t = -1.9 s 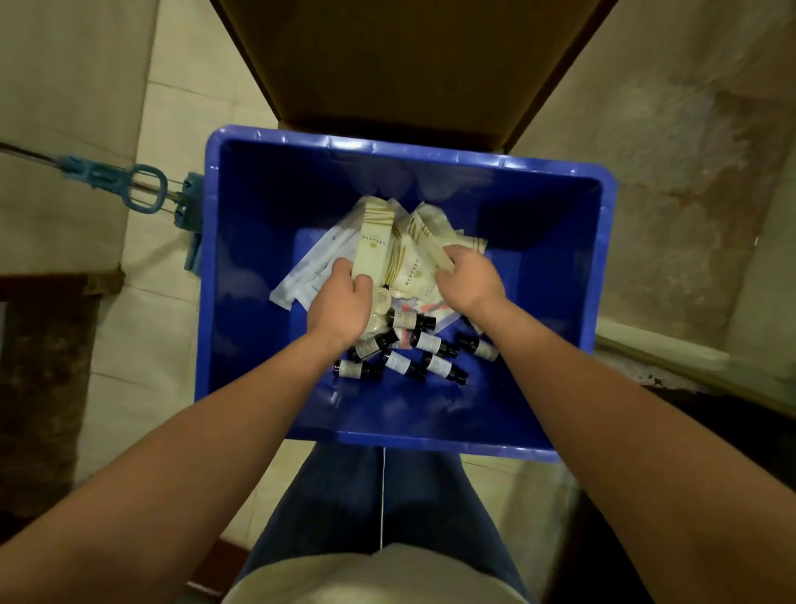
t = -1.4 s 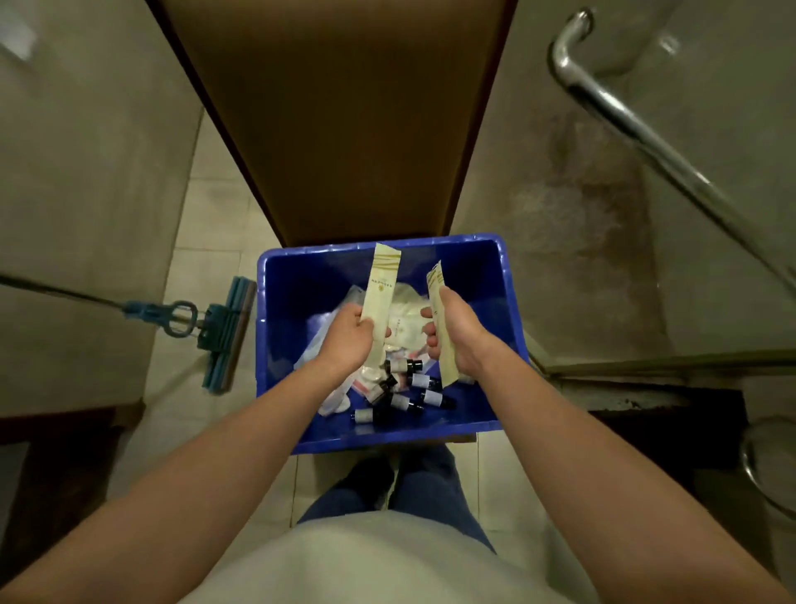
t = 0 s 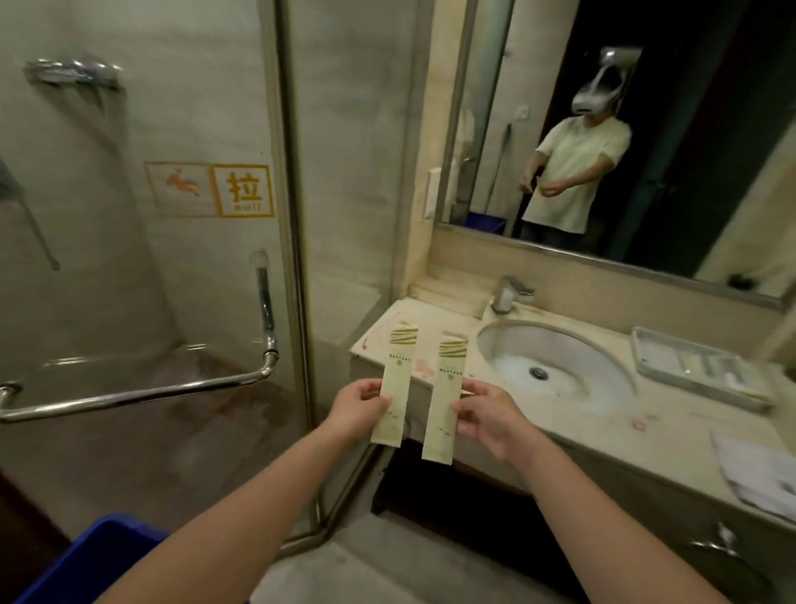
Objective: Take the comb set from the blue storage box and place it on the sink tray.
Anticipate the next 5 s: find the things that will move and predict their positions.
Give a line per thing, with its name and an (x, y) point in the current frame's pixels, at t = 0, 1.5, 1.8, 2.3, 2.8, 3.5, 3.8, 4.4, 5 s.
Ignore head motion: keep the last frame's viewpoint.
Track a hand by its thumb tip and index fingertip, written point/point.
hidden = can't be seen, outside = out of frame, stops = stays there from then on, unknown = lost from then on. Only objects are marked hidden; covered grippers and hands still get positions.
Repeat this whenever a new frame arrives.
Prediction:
pale yellow comb packet: (396, 386) (705, 350) (715, 341) (721, 345) (711, 356) (721, 366) stops
pale yellow comb packet: (445, 397) (756, 372) (759, 359) (747, 357) (729, 365) (729, 367) hidden hidden hidden
left hand: (388, 399)/(391, 386) (693, 354)/(702, 355) (702, 346)/(712, 346) (709, 351)/(720, 349) (702, 359)/(705, 362) (705, 366)/(713, 367) (703, 364)/(706, 364) (658, 348)/(652, 342) (545, 347)/(528, 333)
right hand: (451, 409)/(444, 388) (761, 382)/(765, 366) (768, 366)/(772, 353) (755, 357)/(756, 349) (734, 366)/(737, 360) (737, 368)/(735, 363) (738, 367)/(734, 360) (676, 353)/(672, 342) (567, 347)/(554, 330)

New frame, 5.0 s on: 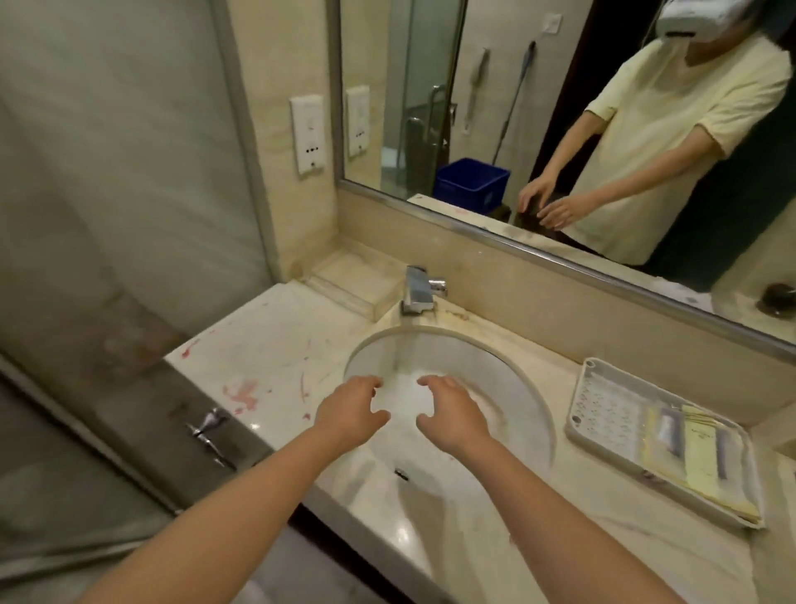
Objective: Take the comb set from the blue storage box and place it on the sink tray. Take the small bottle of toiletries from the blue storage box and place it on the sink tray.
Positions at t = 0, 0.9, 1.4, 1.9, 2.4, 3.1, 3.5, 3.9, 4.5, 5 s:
left hand: (390, 407)/(380, 376) outside outside outside outside outside outside outside outside outside
right hand: (422, 413)/(419, 377) (23, 538)/(12, 492) outside outside outside outside outside outside outside outside

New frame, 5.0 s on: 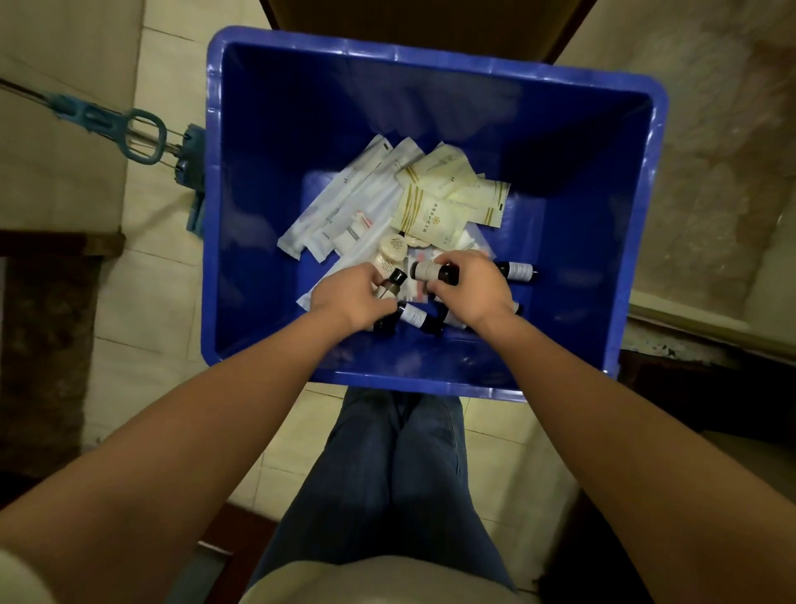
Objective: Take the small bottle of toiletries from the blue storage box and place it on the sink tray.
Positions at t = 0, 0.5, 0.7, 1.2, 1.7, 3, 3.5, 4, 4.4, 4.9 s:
small dark toiletry bottle: (389, 286) (380, 274) (353, 267) (209, 261) hidden outside outside outside outside outside
small dark toiletry bottle: (434, 271) (455, 293) (455, 299) (459, 305) hidden outside outside outside outside outside
left hand: (396, 300)/(379, 285) (382, 288)/(382, 292) (356, 277)/(368, 279) (202, 311)/(222, 260) unknown
right hand: (431, 281)/(435, 261) (441, 316)/(445, 286) (445, 328)/(446, 286) (447, 302)/(435, 185) unknown

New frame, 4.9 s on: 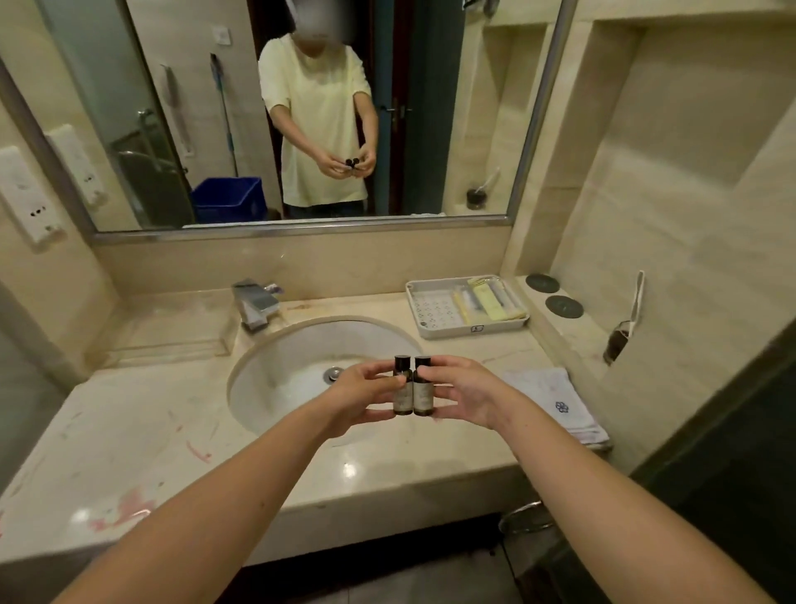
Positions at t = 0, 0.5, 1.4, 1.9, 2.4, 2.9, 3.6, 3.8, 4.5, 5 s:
small dark toiletry bottle: (403, 385) (410, 346) (429, 284) (417, 286) (416, 288) (417, 289) (417, 289) (417, 289) hidden hidden
small dark toiletry bottle: (423, 386) (429, 346) (439, 283) (426, 288) (426, 287) (427, 288) (427, 288) (427, 288) hidden hidden
left hand: (407, 377)/(408, 363) (415, 331)/(417, 330) (429, 283)/(428, 280) (419, 288)/(419, 282) (416, 290)/(417, 283) (410, 291)/(403, 280) (365, 341)/(343, 334) (333, 364)/(305, 356) outside unknown
right hand: (413, 374)/(413, 364) (422, 333)/(420, 326) (436, 279)/(435, 271) (427, 292)/(425, 280) (427, 293)/(425, 278) (427, 285)/(433, 274) (383, 334)/(370, 314) (353, 352)/(335, 333) outside outside

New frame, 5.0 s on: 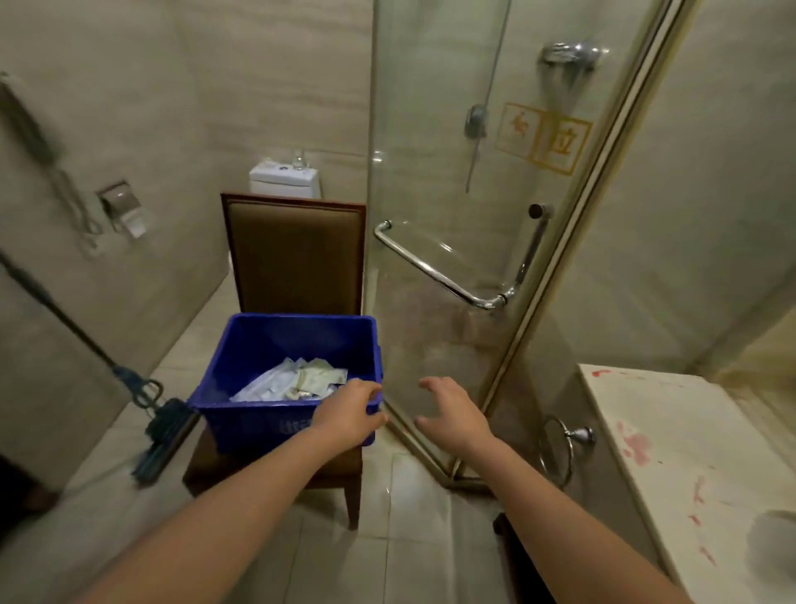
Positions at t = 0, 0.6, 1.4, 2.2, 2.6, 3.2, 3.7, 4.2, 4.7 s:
small dark toiletry bottle: hidden hidden (349, 413) (349, 413) (349, 413) (349, 413) (336, 411) (313, 411) (312, 403)
left hand: (388, 410)/(383, 380) (293, 367)/(280, 348) (304, 350)/(294, 343) (322, 374)/(320, 371) (317, 394)/(317, 389) (305, 418)/(310, 412) (300, 420)/(307, 412) (278, 426)/(281, 427) (283, 428)/(282, 426)
right hand: (414, 414)/(418, 377) (315, 359)/(311, 332) (328, 343)/(321, 332) (349, 361)/(348, 355) (343, 387)/(345, 382) (351, 409)/(345, 405) (338, 410)/(339, 403) (307, 411)/(311, 407) (306, 408)/(308, 402)

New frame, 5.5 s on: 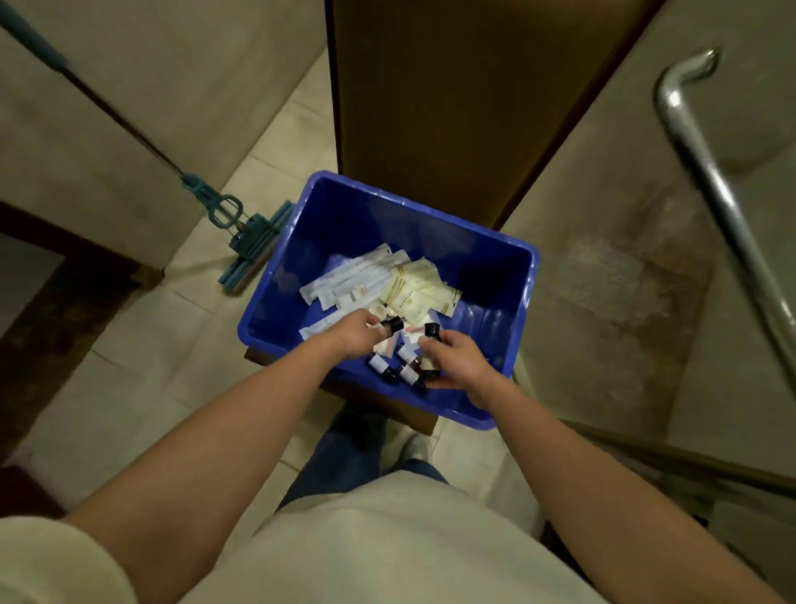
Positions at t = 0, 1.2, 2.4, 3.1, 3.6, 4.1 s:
small dark toiletry bottle: (384, 329) (524, 301) outside outside hidden hidden
small dark toiletry bottle: (430, 350) (641, 374) outside hidden hidden hidden
left hand: (383, 330)/(380, 329) (524, 284)/(517, 240) outside outside unknown
right hand: (421, 337)/(420, 344) (629, 285)/(590, 287) outside unknown

